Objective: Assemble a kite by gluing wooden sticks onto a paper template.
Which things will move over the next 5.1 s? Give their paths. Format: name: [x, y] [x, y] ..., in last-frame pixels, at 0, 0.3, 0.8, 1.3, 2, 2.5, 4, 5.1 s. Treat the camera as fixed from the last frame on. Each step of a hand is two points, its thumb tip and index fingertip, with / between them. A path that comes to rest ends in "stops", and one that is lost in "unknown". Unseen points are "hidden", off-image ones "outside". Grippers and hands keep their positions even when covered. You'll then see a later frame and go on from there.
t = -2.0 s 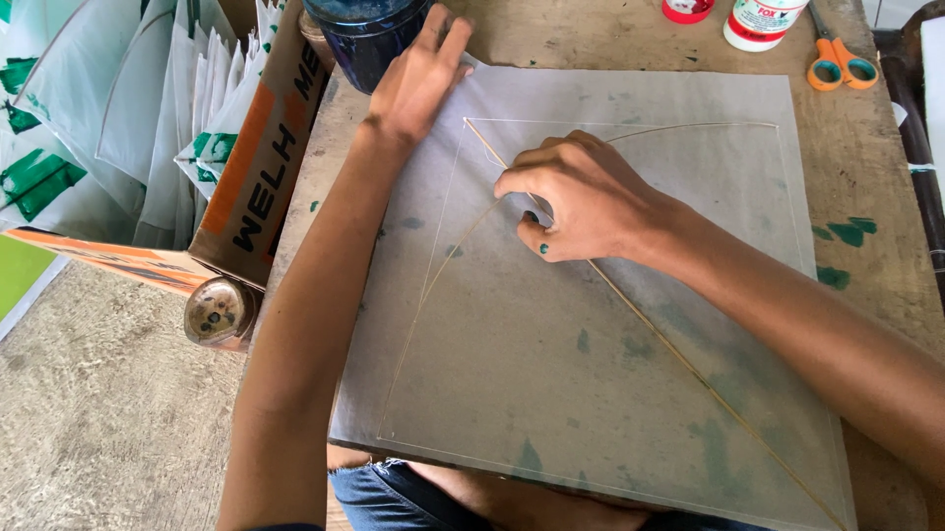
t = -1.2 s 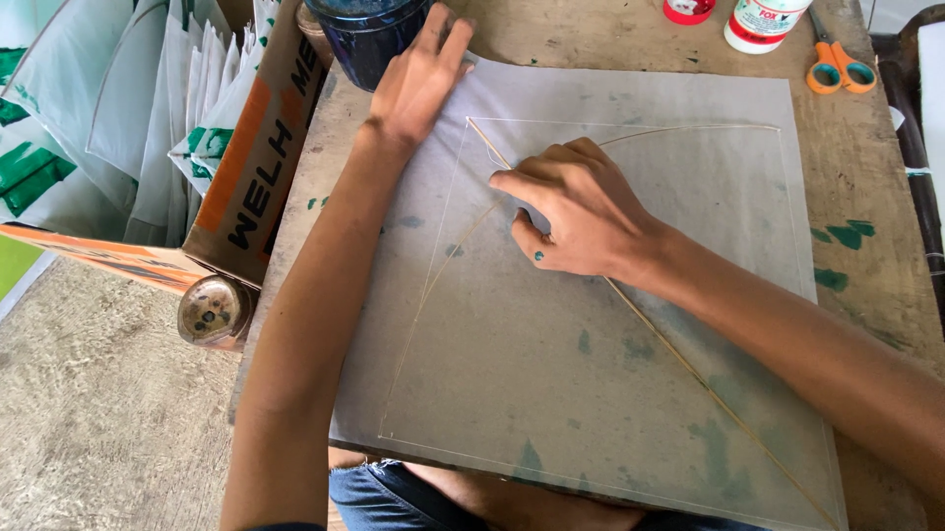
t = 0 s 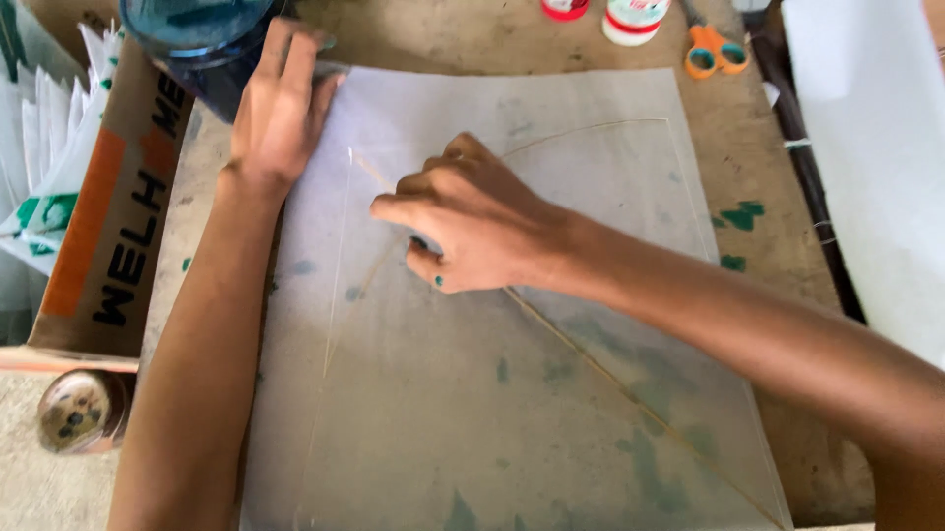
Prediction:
translucent white paper sheet: [495, 310] [504, 303] [503, 304] [506, 301] [508, 301] [517, 299] [548, 314] [537, 318]
bamboo stick kite frame: [499, 283] [503, 286] [502, 276] [502, 274] [506, 279] [509, 280] [533, 297] [525, 303]
left hand: [338, 71]/[327, 44] [335, 69]/[326, 40] [350, 74]/[339, 45] [347, 68]/[337, 41] [346, 64]/[336, 40] [346, 65]/[341, 14] [428, 84]/[398, 80] [459, 88]/[428, 92]
right hand: [428, 236]/[407, 224] [445, 237]/[424, 236] [466, 219]/[411, 225] [438, 234]/[414, 218] [436, 250]/[414, 221] [434, 256]/[410, 224] [442, 268]/[423, 232] [437, 275]/[423, 249]

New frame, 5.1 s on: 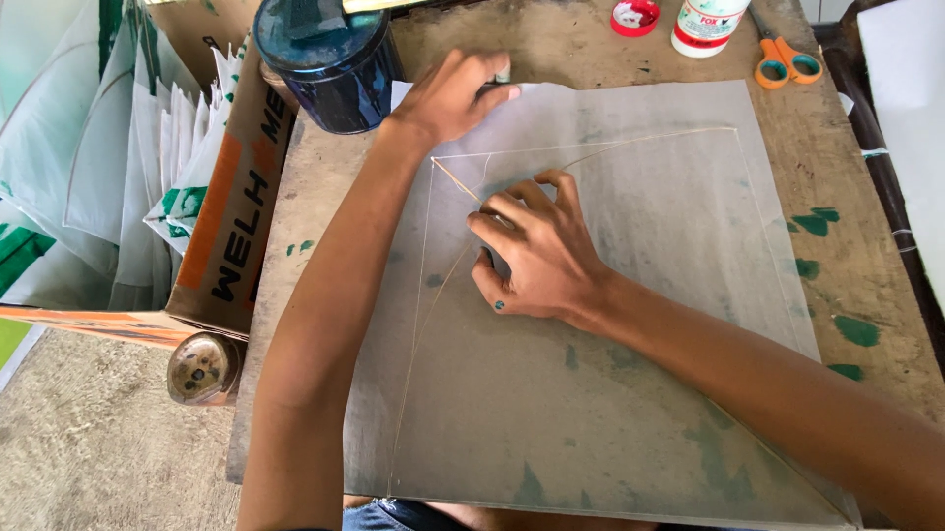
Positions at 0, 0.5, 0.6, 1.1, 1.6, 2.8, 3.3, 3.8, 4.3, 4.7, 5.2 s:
bamboo stick kite frame: [573, 283] [576, 283] [575, 284] [576, 283] [582, 287] [567, 280] [565, 284] [563, 284] [558, 279] [555, 275] [546, 264]
left hand: [515, 88]/[487, 92] [507, 92]/[486, 88] [507, 92]/[485, 88] [508, 90]/[485, 86] [504, 91]/[488, 67] [496, 141]/[509, 114] [501, 163]/[543, 125] [524, 170]/[558, 149] [525, 157]/[564, 143] [559, 177]/[603, 159] [571, 202]/[616, 177]
right hand: [491, 254]/[479, 229] [493, 250]/[479, 224] [493, 250]/[479, 224] [494, 252]/[481, 227] [495, 258]/[480, 228] [555, 283]/[505, 231] [593, 327]/[534, 256] [570, 353]/[527, 292] [612, 365]/[560, 309] [673, 345]/[601, 304] [686, 346]/[602, 301]

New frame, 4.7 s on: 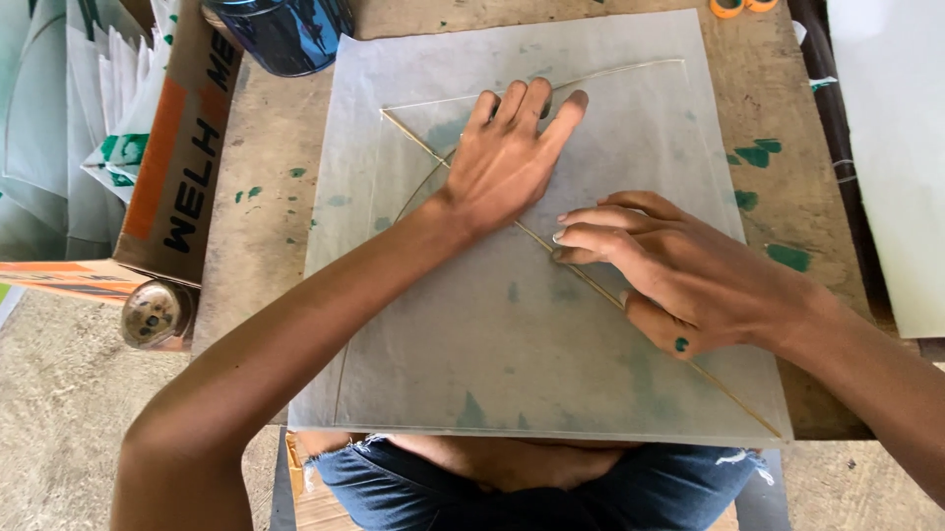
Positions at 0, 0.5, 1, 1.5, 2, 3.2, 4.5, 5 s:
translucent white paper sheet: [532, 229] [532, 229] [532, 229] [532, 229] [532, 229] [532, 229] [532, 229] [507, 223]
bamboo stick kite frame: [526, 230] [520, 220] [518, 218] [519, 218] [507, 213] [498, 214] [488, 236] [488, 236]
left hand: [524, 123]/[569, 102] [537, 150]/[583, 121] [555, 165]/[579, 145] [525, 257]/[544, 247] [523, 292]/[548, 250] [534, 304]/[573, 275] [592, 64]/[596, 33] [601, 25]/outside
right hand: [636, 294]/[562, 253] [650, 295]/[564, 250] [656, 303]/[592, 264] [648, 312]/[589, 268] [676, 314]/[594, 277] [646, 317]/[593, 281] [639, 3]/outside [634, 35]/outside

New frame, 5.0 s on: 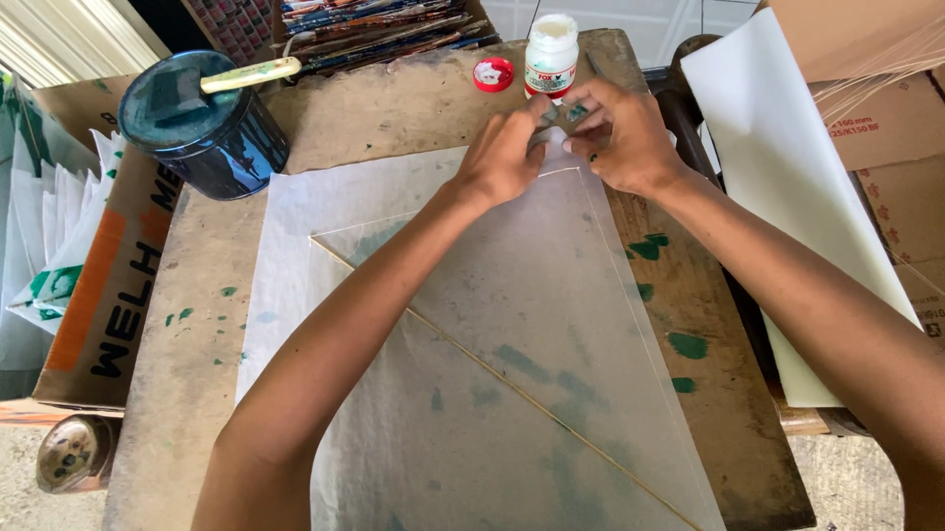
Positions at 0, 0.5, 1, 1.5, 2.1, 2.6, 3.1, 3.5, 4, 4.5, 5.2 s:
translucent white paper sheet: [465, 342] [474, 342] [479, 333] stops
left hand: [541, 144]/[552, 114] [546, 141]/[555, 113] [540, 186]/[554, 167] [540, 187]/[559, 164] [550, 190]/[562, 165] [553, 199]/[563, 168] [574, 207]/[568, 173] [566, 207]/[568, 180] [562, 206]/[569, 185] [565, 209]/[574, 171] [566, 213]/[577, 179]
right hand: [569, 151]/[562, 104] [566, 143]/[588, 87] stops

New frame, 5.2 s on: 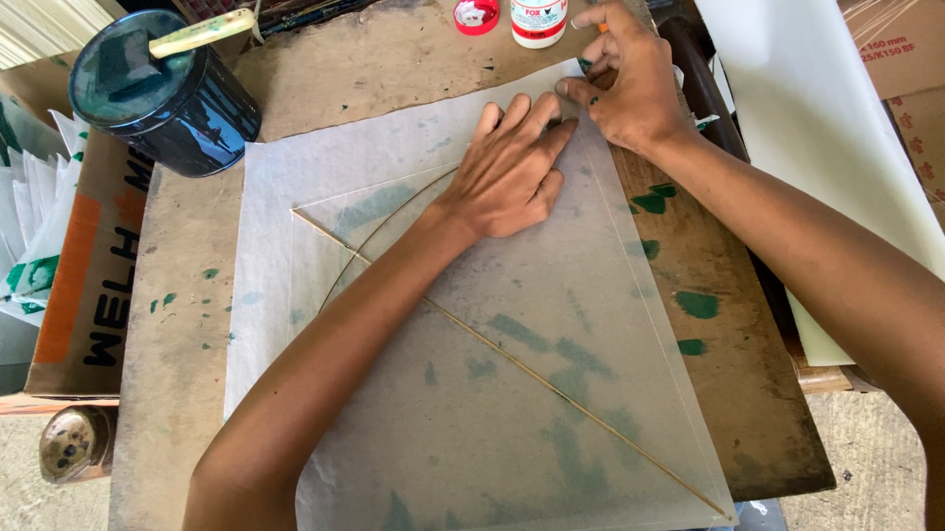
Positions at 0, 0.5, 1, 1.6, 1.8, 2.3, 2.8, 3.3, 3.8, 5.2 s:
translucent white paper sheet: [459, 308] [459, 309] [460, 310] [460, 309] [464, 312] [464, 308] [465, 306] [464, 307] [473, 306] [478, 302]
bamboo stick kite frame: [446, 313] [447, 314] [447, 315] [450, 313] [452, 315] [452, 310] [452, 310] [451, 309] [462, 309] [474, 295]
left hand: [555, 171]/[566, 131] [553, 169]/[565, 136] [551, 166]/[566, 121] [524, 169]/[548, 122] [524, 169]/[549, 122] [517, 165]/[539, 121] [503, 127]/[497, 93] [491, 115]/[485, 85] [471, 172]/[474, 152] [472, 212]/[487, 202]
right hand: [557, 85]/[574, 27] [557, 89]/[575, 27] [573, 71]/[593, 20] [563, 108]/[562, 39] [560, 116]/[563, 38] [559, 122]/[558, 40] [557, 105]/[562, 38] [556, 113]/[560, 42] [570, 93]/[574, 30] [498, 120]/[482, 92]

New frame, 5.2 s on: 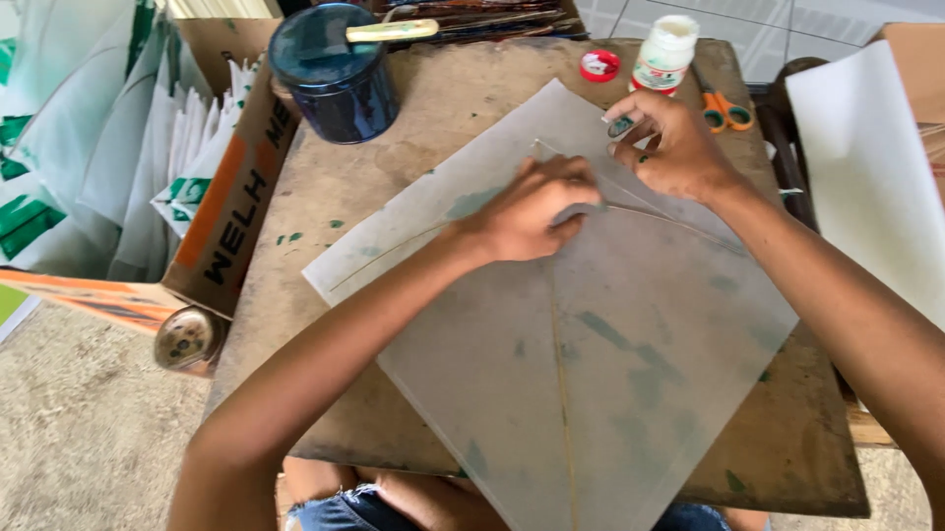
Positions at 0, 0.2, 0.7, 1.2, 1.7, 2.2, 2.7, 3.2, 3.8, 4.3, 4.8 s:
translucent white paper sheet: [558, 302] [570, 303] [572, 302] [578, 300] [590, 296] [583, 287] [584, 286] [582, 284] [583, 289] [580, 282] [579, 282]
bamboo stick kite frame: [555, 295] [567, 292] [564, 295] [563, 299] [567, 293] [566, 286] [562, 285] [563, 280] [568, 281] stops
left hand: [576, 220]/[593, 215] [504, 214]/[514, 208] [500, 202]/[507, 208] [500, 190]/[517, 181] [387, 167]/[399, 159] [389, 170]/[395, 159] [400, 165]/[397, 143] [394, 162]/[394, 146] [391, 161]/[388, 155] stops
right hand: [614, 149]/[607, 123] [582, 159]/[569, 124] [578, 168]/[564, 138] [556, 156]/[545, 131] [465, 185]/[445, 167] [432, 195]/[414, 171] [424, 183]/[406, 168] [424, 185]/[410, 174] [433, 176]/[415, 168] [441, 182]/[415, 184] [453, 191]/[404, 188]

